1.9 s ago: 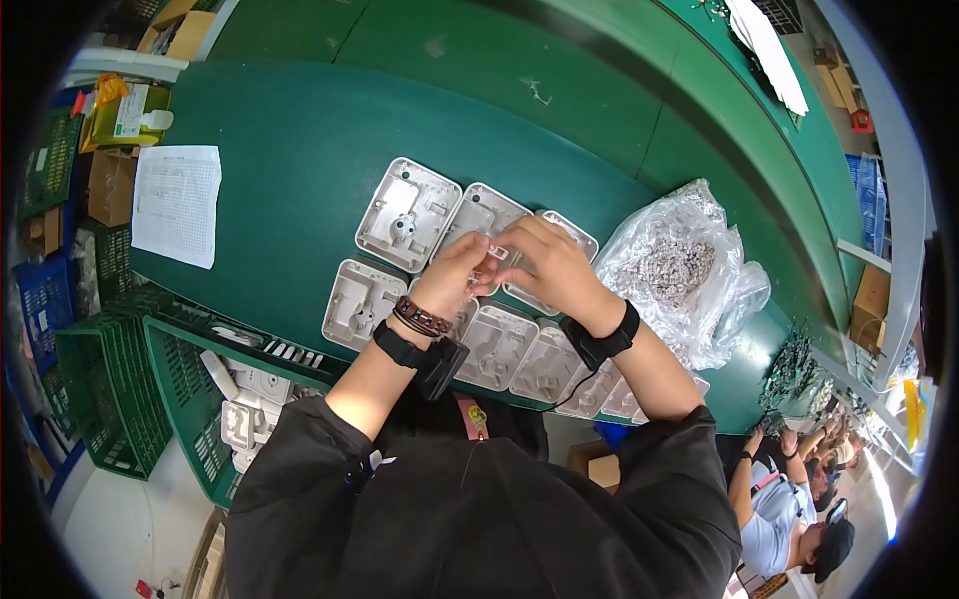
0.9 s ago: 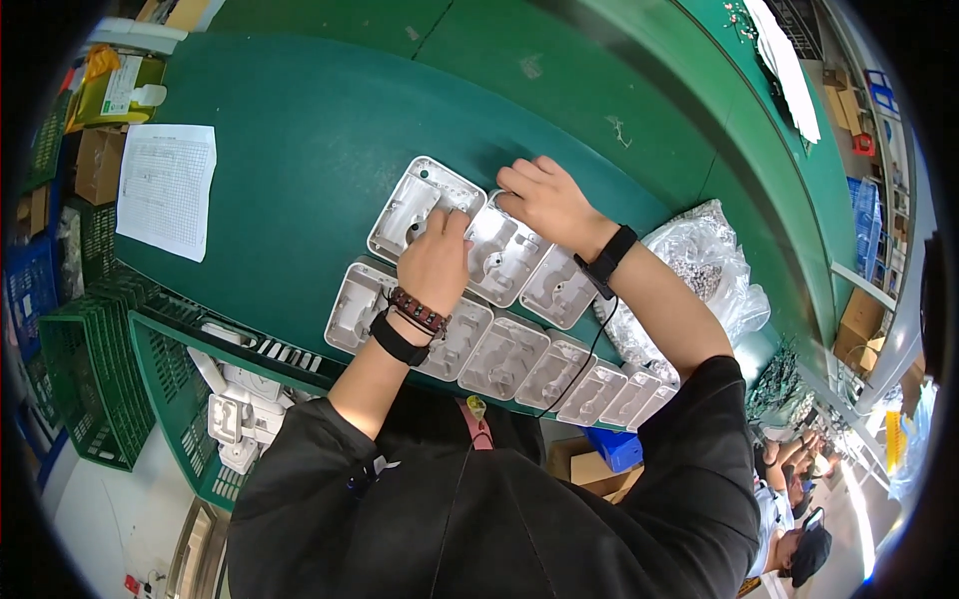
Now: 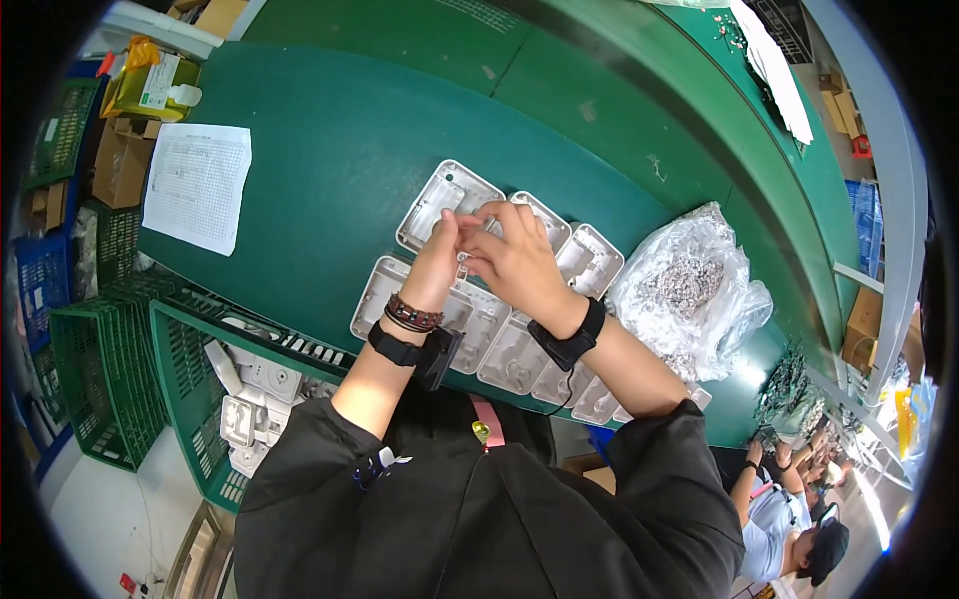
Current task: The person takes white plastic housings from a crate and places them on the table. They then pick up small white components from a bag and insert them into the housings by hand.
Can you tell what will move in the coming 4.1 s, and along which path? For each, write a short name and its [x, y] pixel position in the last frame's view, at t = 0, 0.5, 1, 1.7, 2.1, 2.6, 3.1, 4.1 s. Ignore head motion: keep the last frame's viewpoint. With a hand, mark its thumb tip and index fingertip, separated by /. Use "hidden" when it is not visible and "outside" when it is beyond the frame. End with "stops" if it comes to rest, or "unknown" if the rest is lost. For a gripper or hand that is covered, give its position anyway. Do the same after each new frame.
white plastic housing: [596, 398] [596, 398] [596, 398] [596, 398] [596, 398] [596, 398] [576, 362] [714, 342]
white plastic housing: [626, 412] [626, 412] [626, 412] [626, 412] [626, 412] [626, 412] [641, 394] [739, 364]
white plastic housing: [665, 406] [665, 406] [665, 406] [665, 406] [665, 406] [665, 406] [664, 407] [753, 383]
white plastic housing: hidden hidden hidden hidden [692, 407] [692, 407] [692, 409] [764, 391]
small white component: hidden [468, 241] [450, 173] hidden hidden hidden hidden hidden
left hand: [442, 207]/[479, 219] [456, 224]/[463, 253] [427, 193]/[418, 198] [402, 211]/[399, 193] [541, 374]/[547, 328] [589, 398]/[592, 384] [603, 391]/[596, 380] [726, 375]/[721, 358]
right hand: [476, 263]/[472, 246] [468, 251]/[477, 240] [470, 187]/[469, 182] [477, 175]/[467, 165] [537, 306]/[502, 313] [752, 347]/[749, 338] [675, 410]/[681, 402] [742, 378]/[752, 381]

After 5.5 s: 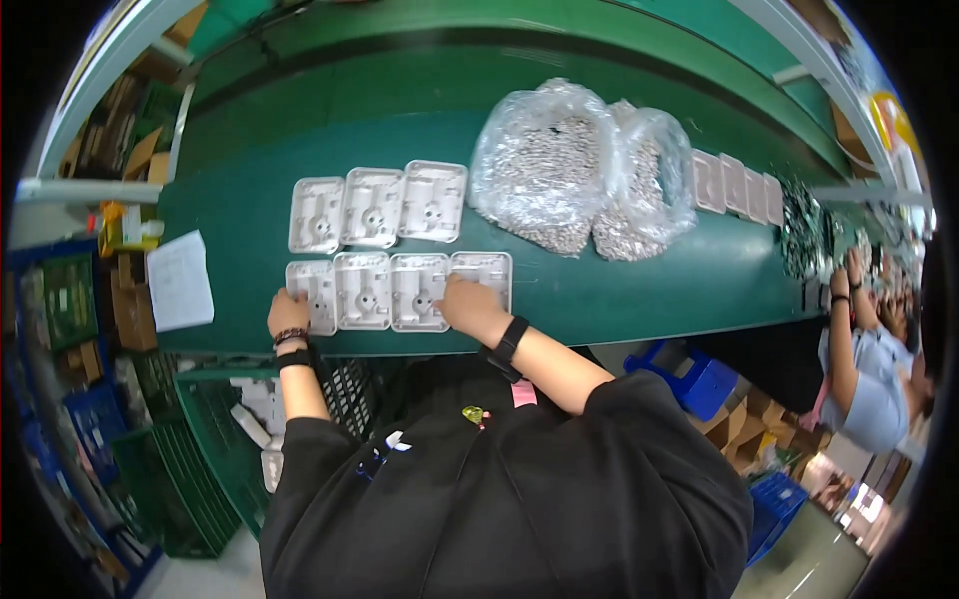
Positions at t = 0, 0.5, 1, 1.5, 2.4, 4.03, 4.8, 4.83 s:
white plastic housing: [316, 214] [316, 214] [316, 214] [316, 214] [324, 214] [715, 196] hidden hidden
white plastic housing: [372, 207] [372, 207] [372, 207] [372, 207] [375, 210] [739, 205] hidden hidden
white plastic housing: [432, 201] [432, 201] [432, 201] [432, 201] [443, 192] [770, 210] hidden hidden
white plastic housing: [312, 297] [459, 315] [677, 270] [708, 240] [708, 240] [708, 240] hidden hidden
white plastic housing: [363, 291] [518, 306] [710, 274] [738, 242] [738, 242] [738, 242] hidden hidden
white plastic housing: [420, 292] [575, 305] [742, 284] [759, 245] [759, 245] [759, 245] hidden hidden
white plastic housing: [481, 286] [618, 297] [764, 290] [775, 246] [778, 246] [778, 246] hidden hidden
left hand: [301, 292]/[286, 294] [426, 310]/[420, 318] [664, 278]/[655, 273] [668, 253]/[668, 243] [312, 199]/[296, 195] [694, 178]/[684, 165] [638, 368]/[639, 355] [599, 383]/[599, 369]
right hand: [436, 304]/[455, 288] [583, 312]/[594, 299] [733, 286]/[742, 284] [756, 252]/[766, 248] [396, 213]/[408, 199] [753, 203]/[751, 199] [628, 205]/[623, 189] [583, 246]/[575, 230]

